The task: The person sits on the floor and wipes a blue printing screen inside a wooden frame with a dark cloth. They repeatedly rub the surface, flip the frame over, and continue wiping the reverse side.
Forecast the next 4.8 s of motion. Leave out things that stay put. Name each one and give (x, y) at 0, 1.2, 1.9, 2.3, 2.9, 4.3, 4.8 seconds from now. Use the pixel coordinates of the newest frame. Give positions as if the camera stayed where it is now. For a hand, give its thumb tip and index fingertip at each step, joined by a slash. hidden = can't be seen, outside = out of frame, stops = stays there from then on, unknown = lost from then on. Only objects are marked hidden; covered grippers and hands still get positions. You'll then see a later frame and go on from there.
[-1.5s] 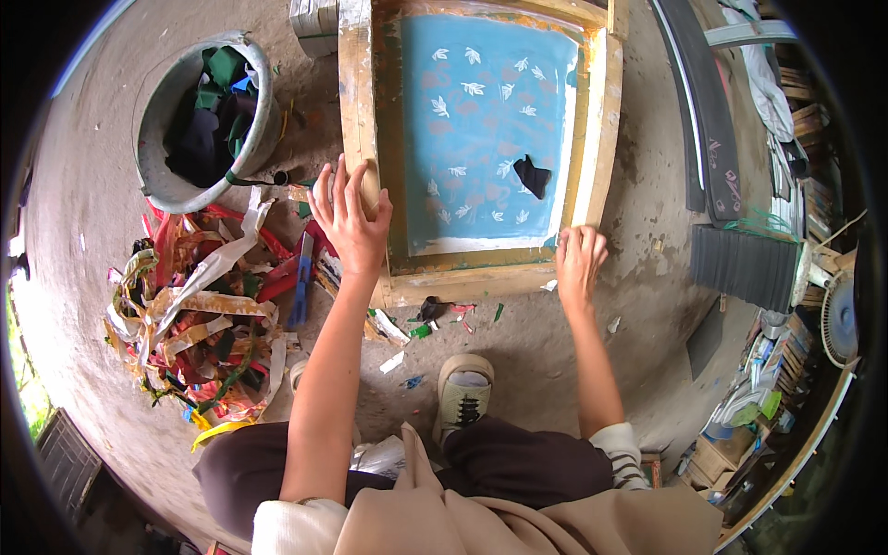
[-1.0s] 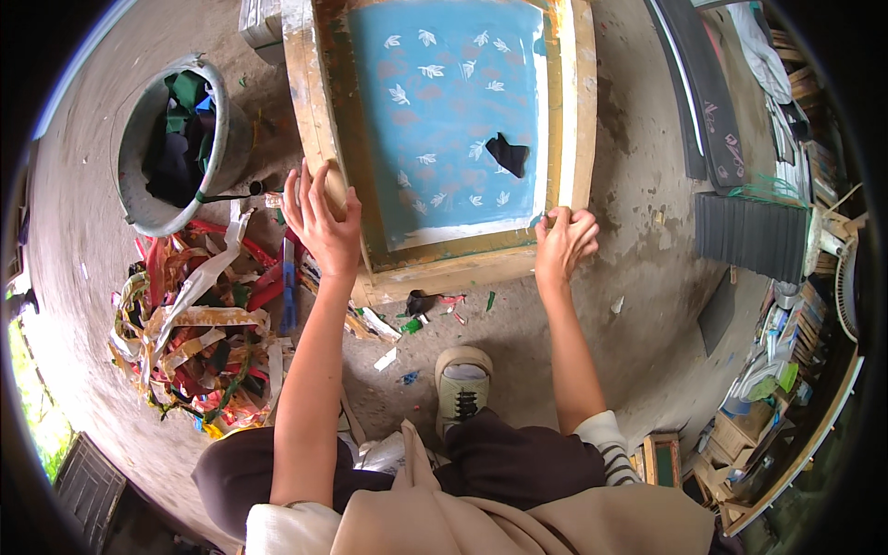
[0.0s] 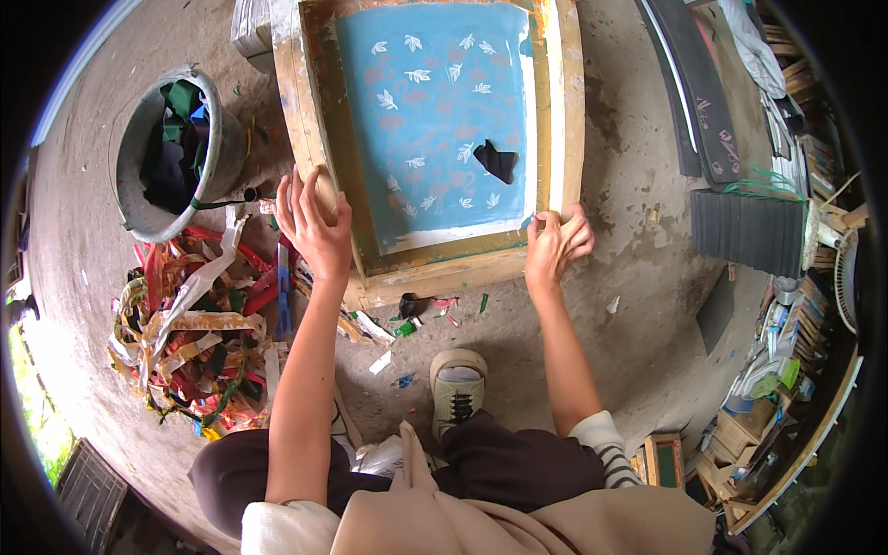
right hand: (535, 222)/(542, 221) (538, 219)/(548, 215) (533, 236)/(532, 222) (521, 228)/(532, 216) (530, 219)/(530, 207) (533, 214)/(530, 209) (540, 207)/(535, 218)

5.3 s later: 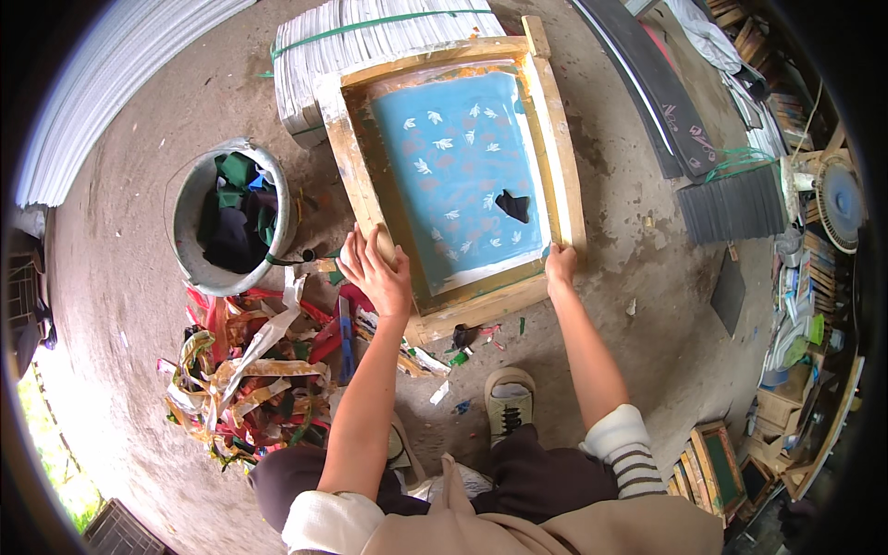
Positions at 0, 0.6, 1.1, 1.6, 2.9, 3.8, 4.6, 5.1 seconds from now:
right hand: (551, 246)/(547, 248) (550, 248)/(551, 243) (551, 238)/(551, 250) (550, 236)/(553, 251) (553, 235)/(551, 244) (615, 261)/(616, 259) (546, 240)/(553, 231) (550, 239)/(552, 228)

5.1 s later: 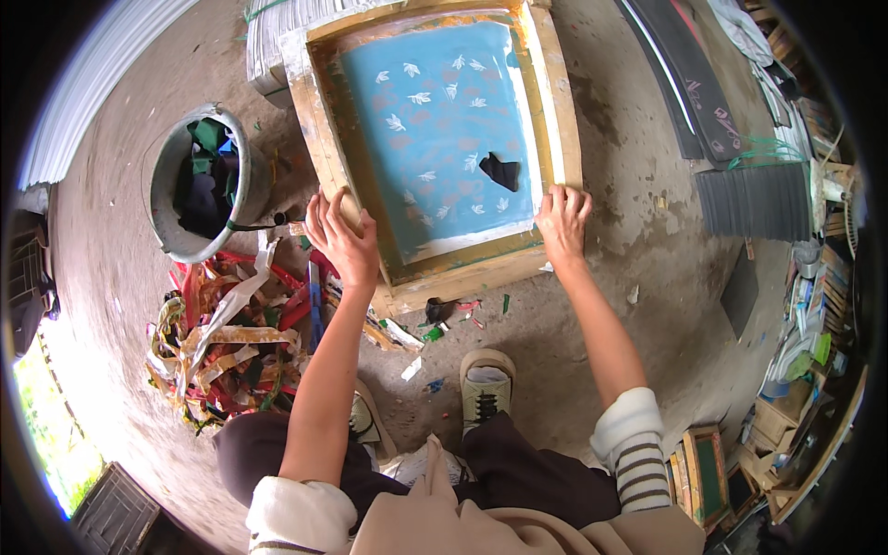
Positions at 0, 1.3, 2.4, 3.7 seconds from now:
right hand: (546, 209)/(549, 198) (566, 189)/(574, 179) (537, 248)/(540, 228) (445, 242)/(446, 236)

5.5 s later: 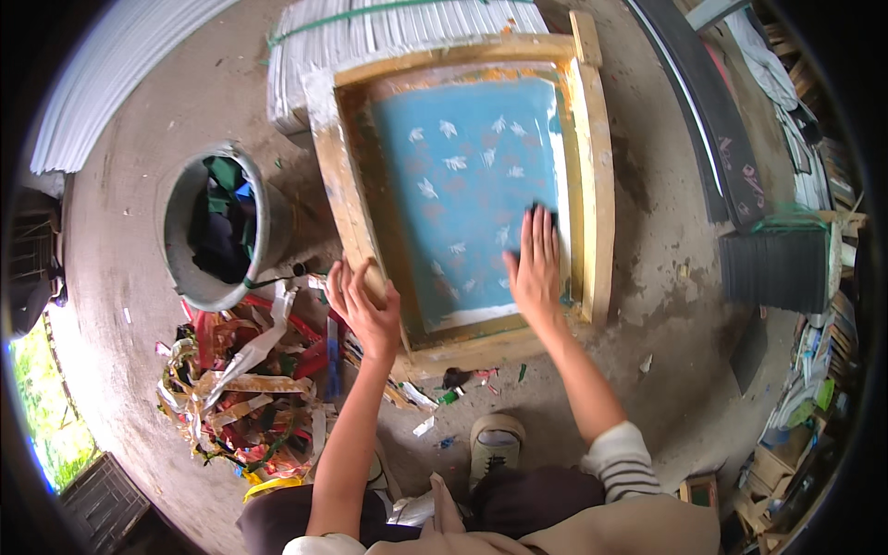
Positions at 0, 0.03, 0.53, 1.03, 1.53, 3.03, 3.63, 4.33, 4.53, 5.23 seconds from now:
small dark cloth: (541, 215) (545, 238) (549, 163) (533, 244) (533, 244) (533, 244) (533, 244) (469, 241) (515, 125) (470, 95)
right hand: (508, 218)/(536, 180) (509, 250)/(537, 212) (513, 196)/(542, 160) (571, 148)/(570, 130) (559, 141)/(567, 131) (583, 202)/(594, 176) (536, 251)/(545, 217) (474, 255)/(453, 235) (513, 163)/(508, 129) (417, 175)/(408, 156)

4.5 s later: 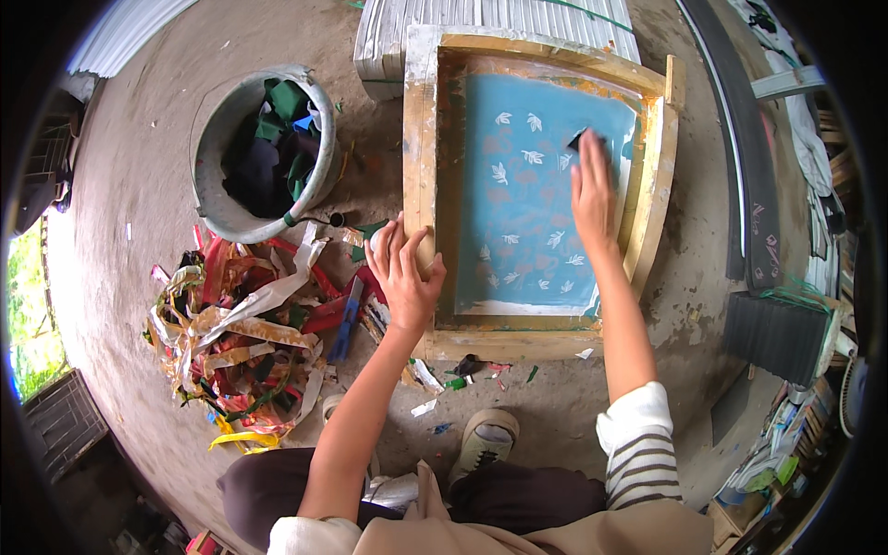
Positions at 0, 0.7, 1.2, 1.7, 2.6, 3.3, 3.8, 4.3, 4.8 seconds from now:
small dark cloth: (583, 142) (558, 102) (558, 102) (558, 102) (558, 102) (558, 102) (558, 102) (535, 112) (569, 139)
right hand: (570, 176)/(575, 143) (483, 161)/(480, 141) (447, 205)/(448, 187) (443, 195)/(449, 186) (428, 325)/(440, 323) (445, 347)/(447, 344) (489, 358)/(485, 353) (501, 157)/(510, 121) (515, 187)/(532, 141)

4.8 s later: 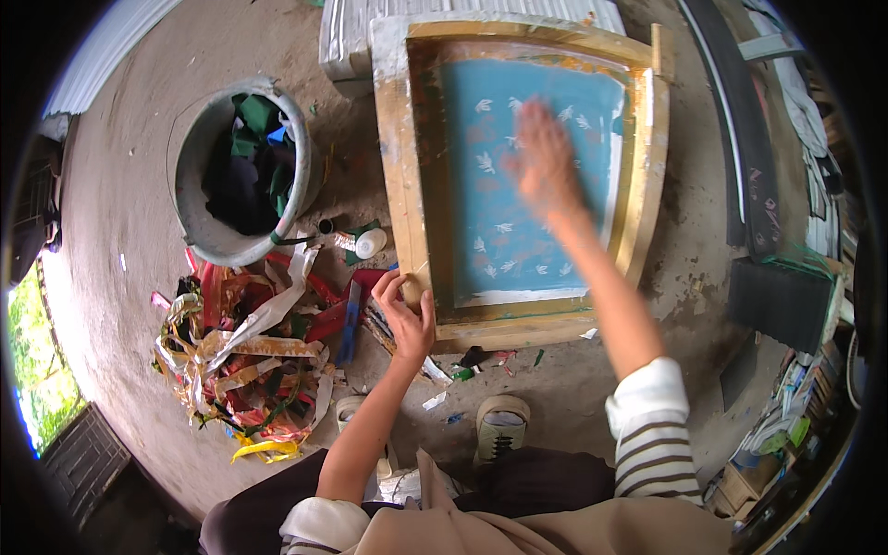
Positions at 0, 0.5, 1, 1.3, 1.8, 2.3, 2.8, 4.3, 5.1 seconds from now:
wooden printing frame with blue screen: (524, 180) (524, 180) (524, 180) (524, 180) (524, 180) (524, 180) (524, 180) (537, 183) (809, 217)
small dark cloth: (555, 118) (586, 141) (489, 235) (596, 167) (573, 186) (464, 283) (528, 387) stops
left hand: (426, 291)/(400, 273) (425, 281)/(390, 256) (418, 279)/(394, 256) (425, 274)/(399, 253) (426, 272)/(400, 259) (411, 304)/(402, 284) (406, 305)/(394, 273) (432, 245)/(415, 248) (670, 508)/(704, 459)
right hand: (502, 172)/(515, 123) (518, 185)/(554, 141) (493, 274)/(486, 231) (547, 205)/(571, 167) (542, 221)/(545, 190) (476, 305)/(463, 300) (550, 308)/(544, 289) (563, 303)/(559, 289) (778, 433)/(783, 347)

